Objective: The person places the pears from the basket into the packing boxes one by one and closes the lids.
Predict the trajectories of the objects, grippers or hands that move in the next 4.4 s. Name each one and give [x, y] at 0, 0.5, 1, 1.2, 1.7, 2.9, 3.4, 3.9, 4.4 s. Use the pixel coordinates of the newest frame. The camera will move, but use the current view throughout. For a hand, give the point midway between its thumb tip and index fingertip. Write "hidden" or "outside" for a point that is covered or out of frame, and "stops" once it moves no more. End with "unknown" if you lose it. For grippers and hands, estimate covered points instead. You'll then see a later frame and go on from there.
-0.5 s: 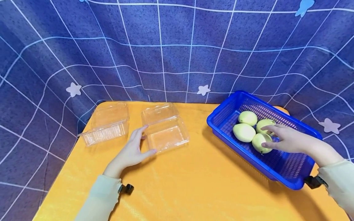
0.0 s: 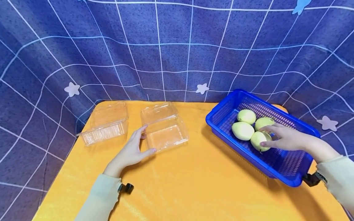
pale green pear: [260, 141] [260, 142] [259, 143] [260, 144] [261, 144] [260, 143] [261, 143] [267, 138] [275, 133]
right hand: [256, 138] [254, 139] [251, 140] [253, 141] [253, 141] [252, 141] [254, 141] [258, 136] [265, 130]

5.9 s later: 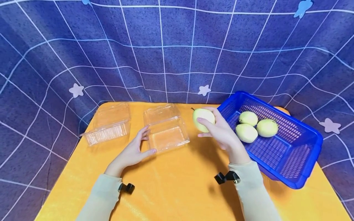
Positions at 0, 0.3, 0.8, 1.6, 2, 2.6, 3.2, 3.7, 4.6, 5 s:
pale green pear: [204, 120] [194, 119] [187, 121] [173, 125] [165, 131] [162, 135] [161, 138] [161, 138] [160, 141] [161, 141]
right hand: [196, 114] [187, 118] [181, 119] [166, 122] [158, 128] [155, 132] [155, 134] [155, 135] stops

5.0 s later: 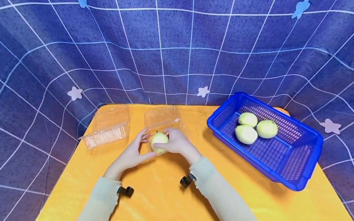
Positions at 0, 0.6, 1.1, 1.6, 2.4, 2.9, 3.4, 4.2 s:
right hand: [155, 139] [155, 140] [156, 140] [164, 139] [200, 132] [239, 115] [245, 120] [238, 131]

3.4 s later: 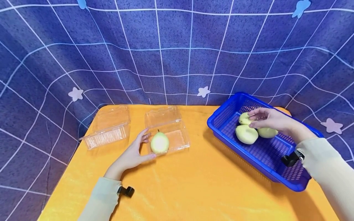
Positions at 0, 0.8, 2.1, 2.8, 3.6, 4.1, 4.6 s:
pale green pear: [247, 134] [245, 137] [246, 137] [245, 137] [245, 134] [246, 123] [246, 113]
right hand: [246, 120] [239, 131] [239, 134] [237, 135] [236, 131] [237, 120] [237, 107]

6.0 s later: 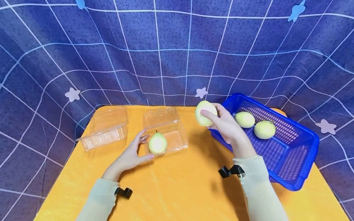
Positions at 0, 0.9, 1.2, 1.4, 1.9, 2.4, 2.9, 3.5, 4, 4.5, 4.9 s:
pale green pear: [206, 114] [180, 130] [174, 132] [171, 134] [169, 135] [170, 136] [174, 137] [173, 137] [173, 138] stops
right hand: [200, 109] [174, 123] [168, 127] [164, 129] [162, 132] [163, 134] [166, 135] [167, 136] [167, 137] stops

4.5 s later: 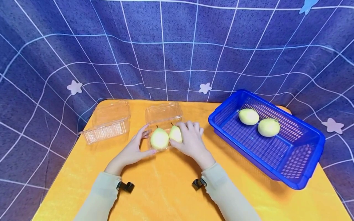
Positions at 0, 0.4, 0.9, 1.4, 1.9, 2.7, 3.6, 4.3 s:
right hand: [170, 133] [172, 134] [172, 134] [173, 134] [173, 134] [174, 133] [181, 116] [182, 116]

